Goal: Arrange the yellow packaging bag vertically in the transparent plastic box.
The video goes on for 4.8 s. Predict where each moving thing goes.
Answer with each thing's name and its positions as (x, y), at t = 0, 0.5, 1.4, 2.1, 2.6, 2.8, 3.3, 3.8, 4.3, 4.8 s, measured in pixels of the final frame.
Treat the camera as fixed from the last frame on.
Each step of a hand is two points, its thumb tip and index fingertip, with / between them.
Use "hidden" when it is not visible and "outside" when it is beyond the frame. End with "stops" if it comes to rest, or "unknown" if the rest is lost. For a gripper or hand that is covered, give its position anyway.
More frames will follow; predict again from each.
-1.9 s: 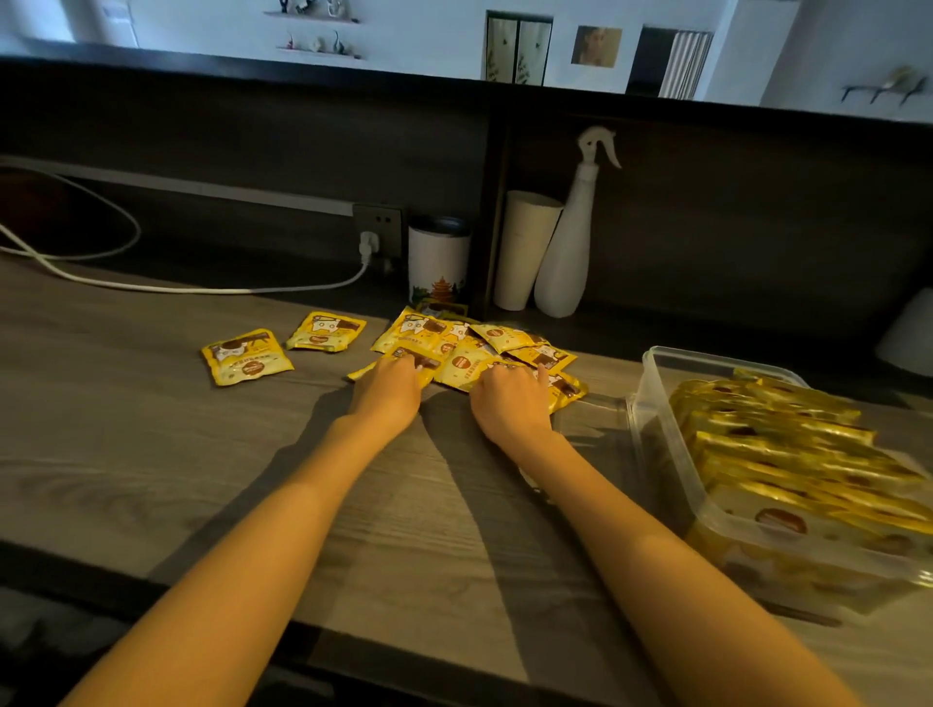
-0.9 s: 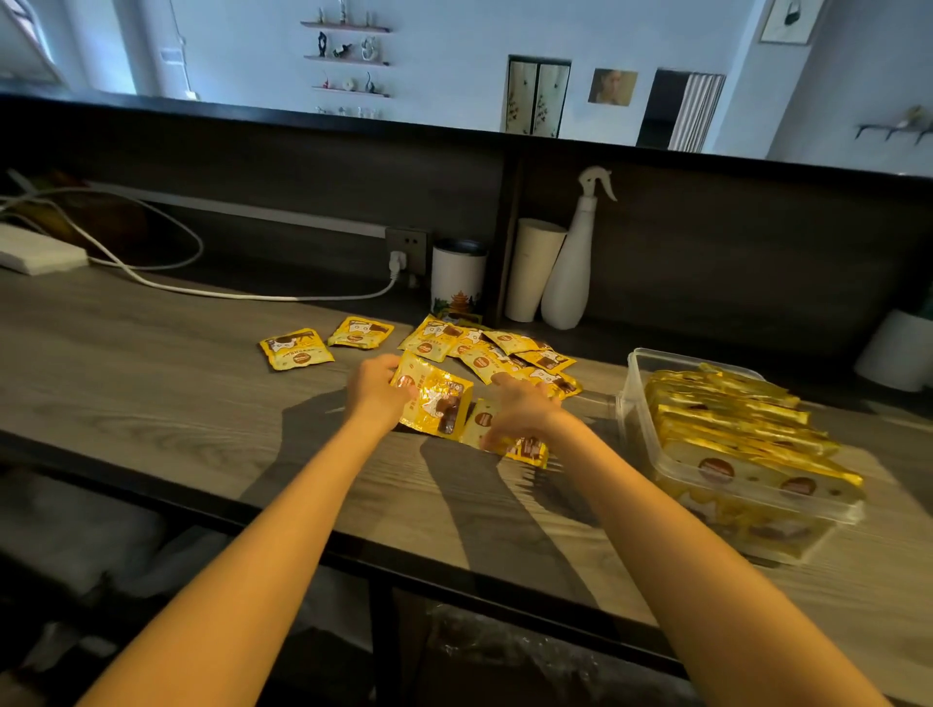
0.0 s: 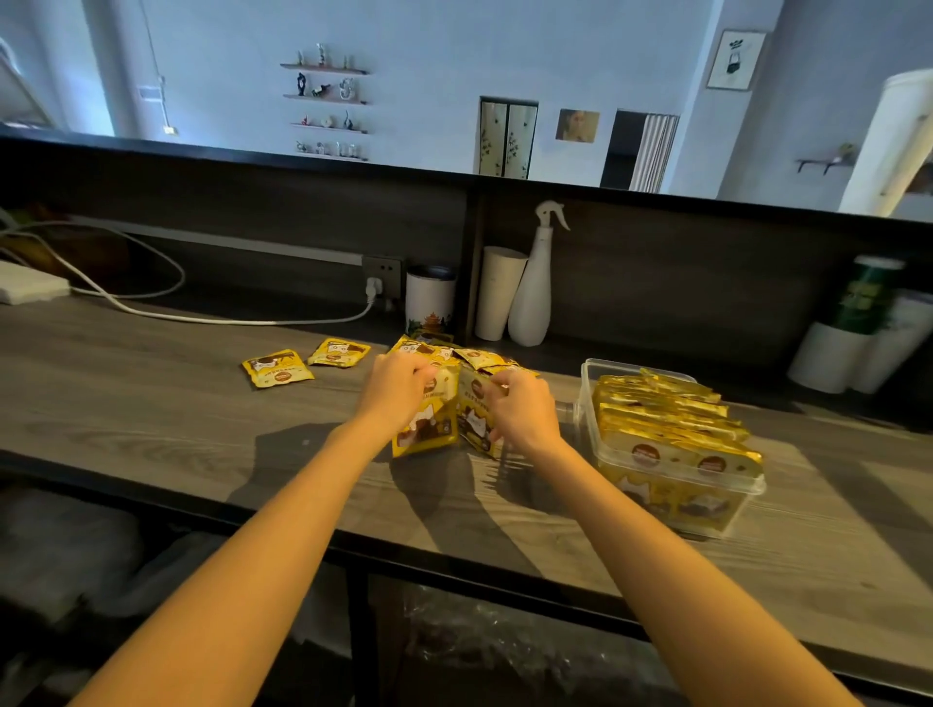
yellow snack packet: (429, 410) (445, 386) (646, 338) (625, 375) (623, 379) (626, 378) (627, 372) hidden hidden hidden
yellow snack packet: (480, 408) (492, 372) (695, 339) (675, 373) (671, 381) (671, 383) (675, 377) hidden hidden hidden
yellow snack packet: (512, 385) (512, 385) (512, 385) (512, 385) (512, 385) (512, 385) (512, 385) (512, 385) (497, 388) (500, 400)
left hand: (430, 364)/(429, 396) (433, 339)/(440, 350) (630, 315)/(646, 310) (629, 366)/(640, 361) (638, 370)/(640, 371) (641, 371)/(630, 394) (640, 348)/(636, 368) (494, 323)/(501, 329) (437, 394)/(437, 403) (456, 388)/(454, 399)
right hand: (484, 380)/(482, 390) (510, 345)/(501, 355) (725, 320)/(711, 324) (695, 353)/(680, 357) (679, 375)/(669, 395) (677, 378)/(670, 399) (682, 353)/(671, 375) (554, 311)/(545, 314) (490, 396)/(500, 394) (489, 396)/(519, 380)

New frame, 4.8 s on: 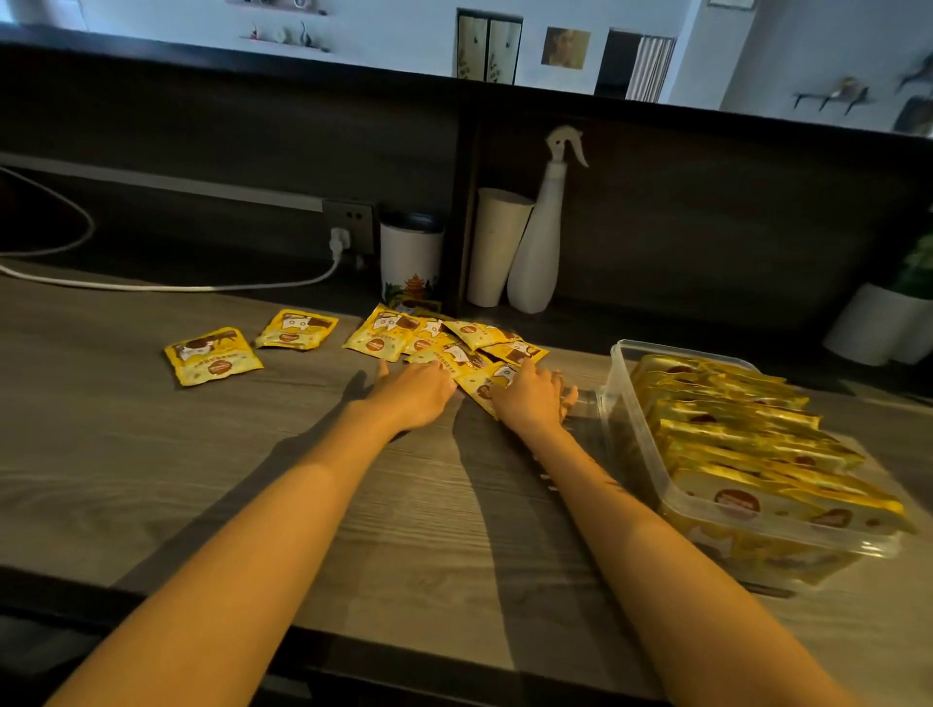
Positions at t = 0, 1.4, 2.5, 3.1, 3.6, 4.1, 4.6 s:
yellow snack packet: (461, 363) (413, 372) (452, 337) (677, 282) (706, 332) (676, 364) (667, 363)
yellow snack packet: (504, 389) (486, 451) (523, 368) (757, 289) (771, 317) (732, 344) (720, 368)
left hand: (450, 378)/(447, 389) (399, 375)/(380, 340) (439, 327)/(434, 332) (664, 271)/(676, 265) (689, 321)/(702, 341) (665, 351)/(663, 385) (667, 342)/(667, 364)
right hand: (491, 385)/(526, 362) (461, 431)/(485, 405) (551, 324)/(539, 322) (810, 274)/(795, 255) (801, 297)/(794, 293) (747, 320)/(724, 314) (724, 350)/(700, 367)

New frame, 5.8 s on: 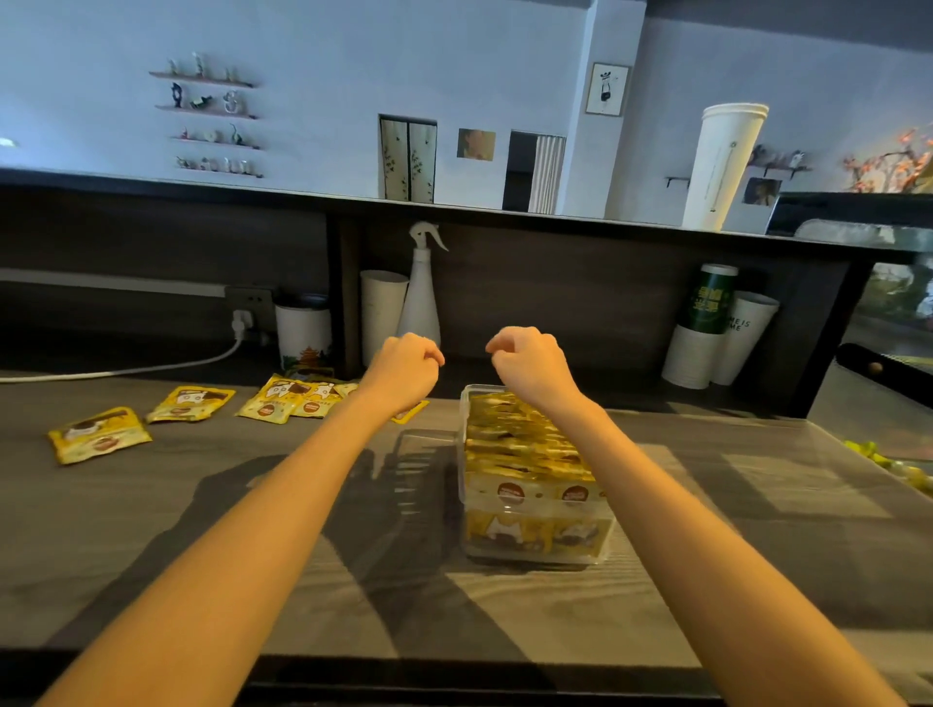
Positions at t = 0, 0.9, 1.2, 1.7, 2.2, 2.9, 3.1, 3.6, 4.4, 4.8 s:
yellow snack packet: (99, 434) (99, 434) (119, 433) (224, 464) (249, 485) (293, 434) (303, 399) (369, 319) (508, 369) (501, 419)
yellow snack packet: (274, 399) (274, 399) (273, 397) (294, 432) (326, 465) (362, 487) (363, 442) (427, 327) (549, 365) (533, 391)
left hand: (423, 353)/(443, 357) (160, 439)/(144, 418) (158, 432)/(143, 441) (200, 446)/(180, 474) (212, 494)/(189, 454) (264, 428)/(260, 408) (276, 382)/(282, 388) (342, 266)/(359, 269) (500, 340)/(507, 344) (497, 389)/(507, 397)
right hand: (498, 353)/(483, 346) (242, 444)/(246, 432) (237, 434)/(254, 414) (280, 432)/(299, 451) (295, 466)/(308, 474) (323, 467)/(346, 441) (349, 398)/(357, 388) (432, 286)/(430, 302) (566, 336)/(557, 342) (549, 366)/(536, 373)

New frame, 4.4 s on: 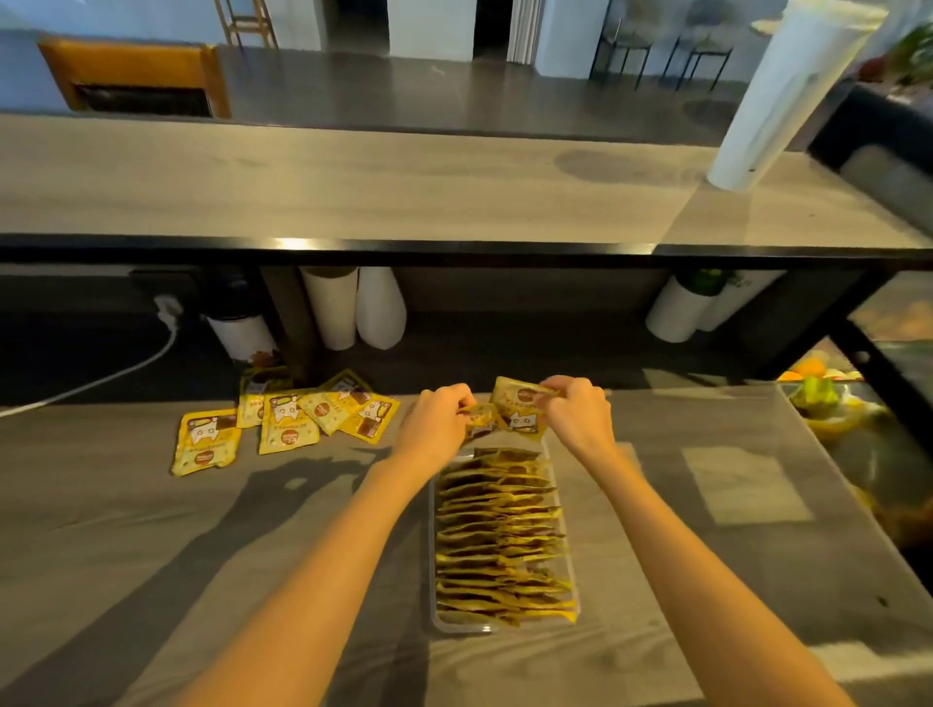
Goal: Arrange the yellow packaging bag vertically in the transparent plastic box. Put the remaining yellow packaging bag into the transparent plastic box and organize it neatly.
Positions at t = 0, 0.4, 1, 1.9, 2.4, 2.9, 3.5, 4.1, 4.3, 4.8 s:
yellow snack packet: (478, 421) (475, 447) (473, 454) (472, 448) hidden hidden hidden hidden hidden hidden
yellow snack packet: (522, 407) (506, 428) (510, 451) (508, 447) hidden hidden hidden hidden hidden hidden
yellow snack packet: (289, 420) (289, 420) (289, 420) (289, 420) (289, 420) (289, 420) (290, 421) (254, 427) (296, 413) (453, 382)
yellow snack packet: (329, 410) (329, 410) (329, 410) (329, 410) (329, 410) (329, 410) (339, 432) (350, 457) (372, 419) (510, 381)
left hand: (468, 411)/(477, 412) (467, 443)/(478, 439) (468, 469)/(485, 465) (465, 455)/(481, 466) (409, 397)/(422, 396) (281, 431)/(259, 426) (296, 438)/(267, 443) (235, 419)/(235, 412) (266, 391)/(273, 383) (433, 362)/(451, 351)
right hand: (541, 395)/(531, 390) (522, 417)/(508, 417) (518, 453)/(504, 450) (523, 444)/(507, 443) (471, 402)/(465, 391) (340, 427)/(339, 415) (346, 431)/(334, 405) (339, 449)/(353, 436) (362, 403)/(376, 411) (521, 382)/(515, 379)

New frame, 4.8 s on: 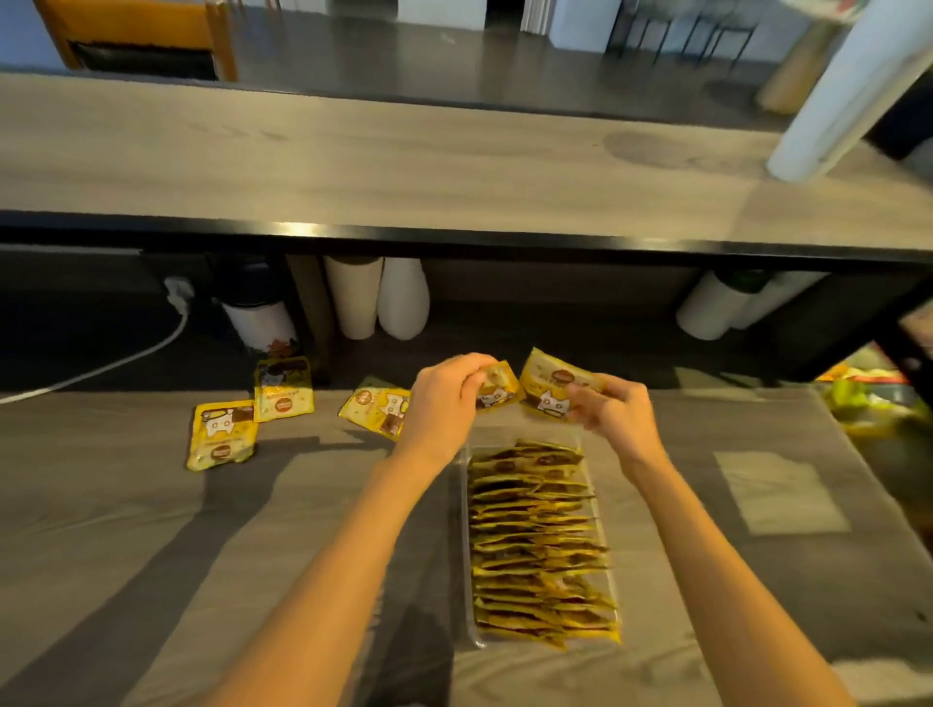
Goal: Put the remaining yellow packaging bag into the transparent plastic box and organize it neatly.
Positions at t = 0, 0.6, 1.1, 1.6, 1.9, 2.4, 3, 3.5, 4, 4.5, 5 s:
yellow snack packet: (494, 385) (511, 440) (500, 446) (499, 447) hidden hidden hidden hidden hidden hidden hidden
yellow snack packet: (555, 385) (557, 415) (536, 439) (543, 445) (555, 448) stops
left hand: (476, 364)/(493, 351) (509, 431)/(520, 424) (505, 443)/(507, 439) (500, 438)/(506, 425) (528, 478)/(529, 479) (568, 644)/(542, 575) (540, 624)/(528, 580) (544, 630)/(526, 583) (519, 568)/(520, 536) (507, 561)/(515, 544) (536, 565)/(511, 590)
right hand: (565, 386)/(559, 383) (570, 410)/(565, 409) (551, 429)/(539, 424) (557, 441)/(545, 424) (576, 496)/(571, 482) (576, 644)/(557, 588) (568, 607)/(559, 595) (560, 613)/(557, 595) (588, 571)/(565, 532) (570, 553)/(555, 535) (561, 567)/(563, 559)

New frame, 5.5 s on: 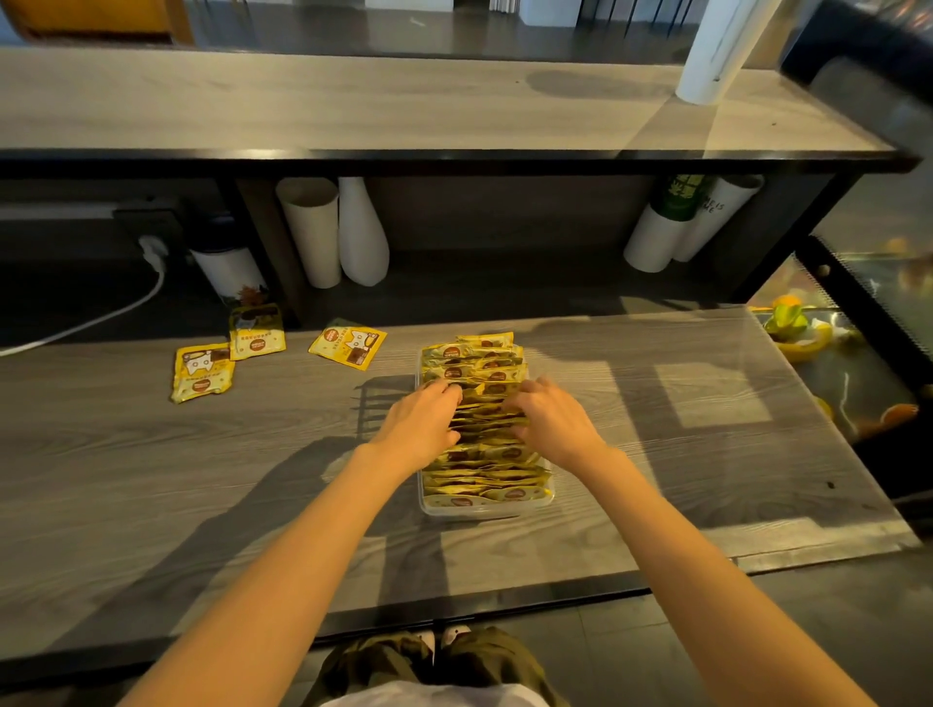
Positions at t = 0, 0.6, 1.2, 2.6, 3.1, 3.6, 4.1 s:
left hand: (464, 427)/(466, 389) (453, 426)/(463, 409) (459, 434)/(465, 405) (450, 400)/(456, 358) (447, 394)/(458, 381) (456, 397)/(456, 397) (452, 343)/(457, 329)
right hand: (509, 420)/(498, 394) (508, 419)/(501, 416) (509, 404)/(502, 386) (500, 392)/(491, 356) (502, 389)/(488, 386) (504, 390)/(487, 387) (514, 356)/(505, 332)

